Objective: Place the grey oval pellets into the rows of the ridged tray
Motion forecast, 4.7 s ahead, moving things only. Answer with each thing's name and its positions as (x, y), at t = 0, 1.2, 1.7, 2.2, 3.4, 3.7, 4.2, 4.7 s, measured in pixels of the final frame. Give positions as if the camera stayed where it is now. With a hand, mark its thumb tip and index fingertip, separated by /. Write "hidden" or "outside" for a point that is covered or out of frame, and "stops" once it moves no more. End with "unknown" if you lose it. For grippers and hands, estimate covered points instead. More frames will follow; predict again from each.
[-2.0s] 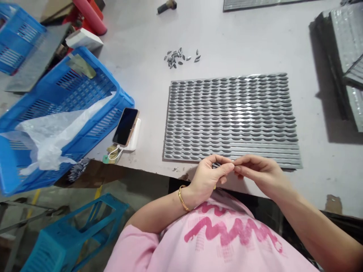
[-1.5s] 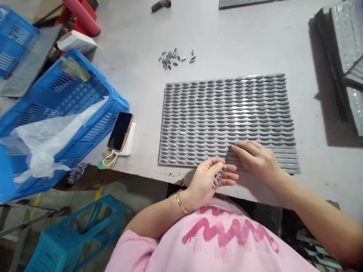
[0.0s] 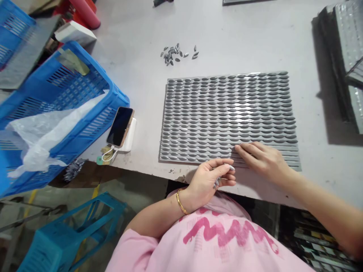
left hand: (232, 166)/(233, 163) (228, 168)/(227, 161) (223, 172)/(223, 164) (222, 172)/(222, 164) (220, 154)/(235, 159) (221, 160)/(233, 160) (219, 176)/(223, 167) (223, 167)/(229, 166)
right hand: (245, 157)/(233, 151) (245, 161)/(237, 158) (244, 160)/(233, 154) (243, 153)/(235, 150) (232, 178)/(220, 171) (244, 173)/(241, 175) (250, 166)/(245, 164) (243, 162)/(235, 161)

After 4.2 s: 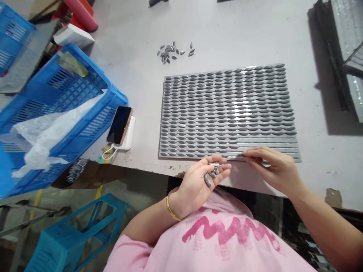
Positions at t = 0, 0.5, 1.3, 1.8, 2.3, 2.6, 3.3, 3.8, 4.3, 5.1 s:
small handful of grey oval pellets: (212, 175) (215, 177) (218, 182) (217, 178) (215, 184) (217, 181) (221, 169) (225, 170) (225, 172) (225, 175)
left hand: (217, 169)/(221, 161) (221, 160)/(228, 160) (229, 161)/(225, 165) (224, 167)/(229, 162) (229, 167)/(231, 165) (233, 166)/(230, 165) (228, 155)/(226, 153) (237, 154)/(238, 152) (247, 160)/(241, 160) (239, 164)/(231, 157)
right hand: (248, 159)/(243, 156) (242, 155)/(234, 155) (235, 170)/(227, 162) (244, 163)/(236, 157) (242, 160)/(233, 158) (244, 163)/(235, 157) (252, 143)/(242, 140) (252, 151)/(245, 146) (250, 168)/(241, 157) (255, 149)/(242, 143)

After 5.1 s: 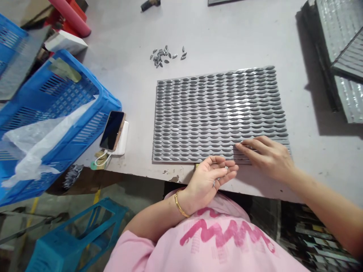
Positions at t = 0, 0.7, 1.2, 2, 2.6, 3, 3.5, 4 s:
small handful of grey oval pellets: (217, 180) (217, 171) (220, 175) (222, 172) (223, 172) (227, 175) (227, 171) hidden
left hand: (230, 169)/(223, 162) (218, 154)/(222, 154) (217, 151)/(227, 155) (220, 171)/(224, 166) (224, 164)/(220, 169) (230, 169)/(223, 171) (230, 169)/(226, 167) (234, 167)/(231, 163)
right hand: (247, 152)/(235, 147) (238, 162)/(233, 153) (236, 171)/(228, 167) (249, 157)/(247, 152) (251, 153)/(249, 153) (250, 153)/(246, 152) (245, 155)/(237, 153) (241, 171)/(236, 165)

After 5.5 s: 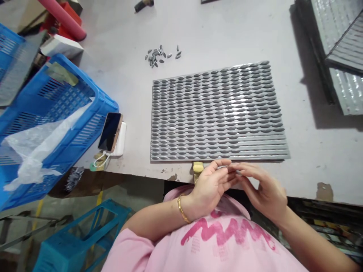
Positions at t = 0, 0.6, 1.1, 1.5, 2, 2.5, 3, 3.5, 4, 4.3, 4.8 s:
pile of grey oval pellets: (156, 56) (156, 56) (156, 56) (156, 56) (156, 56) (156, 56) (156, 56) (145, 60) (143, 61) stops
left hand: (229, 168)/(229, 164) (227, 172)/(224, 167) (222, 154)/(233, 157) (226, 155)/(226, 153) (220, 155)/(221, 152) (167, 113)/(168, 109) (154, 64)/(145, 54) (129, 57)/(132, 57) (132, 59)/(137, 61) (135, 57)/(142, 58) (135, 57)/(137, 50)
right hand: (241, 176)/(237, 171) (245, 162)/(234, 158) (237, 172)/(227, 166) (256, 142)/(248, 140) (253, 144)/(241, 140) (236, 115)/(229, 96) (166, 70)/(172, 49) (142, 66)/(144, 60) (149, 62)/(152, 61) (145, 38)/(148, 46) (147, 36)/(153, 38)

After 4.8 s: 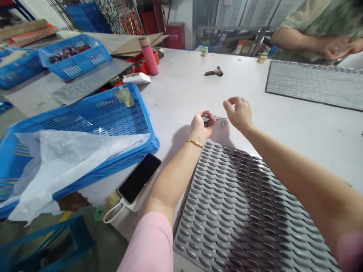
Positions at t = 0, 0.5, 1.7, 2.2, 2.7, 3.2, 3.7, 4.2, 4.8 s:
pile of grey oval pellets: (206, 120) (196, 130) outside outside outside outside outside outside outside
left hand: (202, 113)/(208, 110) (193, 123)/(197, 123) outside outside outside outside outside outside outside
right hand: (224, 105)/(225, 104) (211, 116)/(213, 116) outside outside outside outside outside outside outside

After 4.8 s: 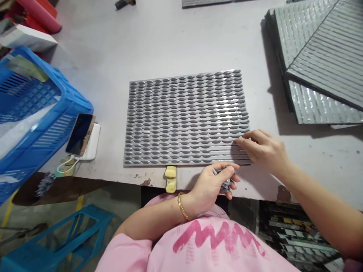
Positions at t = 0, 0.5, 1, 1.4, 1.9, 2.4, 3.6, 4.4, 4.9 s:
pile of grey oval pellets: (225, 183) (224, 178) (231, 175) (231, 180) (228, 178) (225, 180) (220, 179) stops
left hand: (238, 168)/(239, 169) (235, 166)/(231, 163) (236, 160)/(239, 162) (234, 167)/(234, 165) (240, 166)/(236, 165) (237, 171)/(234, 168) (233, 173)/(230, 168) (236, 171)/(231, 171) (234, 172)/(228, 172)
right hand: (245, 144)/(235, 144) (246, 144)/(236, 142) (254, 160)/(247, 156) (257, 143)/(248, 143) (255, 143)/(247, 142) (244, 141)/(242, 141) (233, 142)/(230, 143) (241, 180)/(236, 172) (242, 142)/(239, 141)

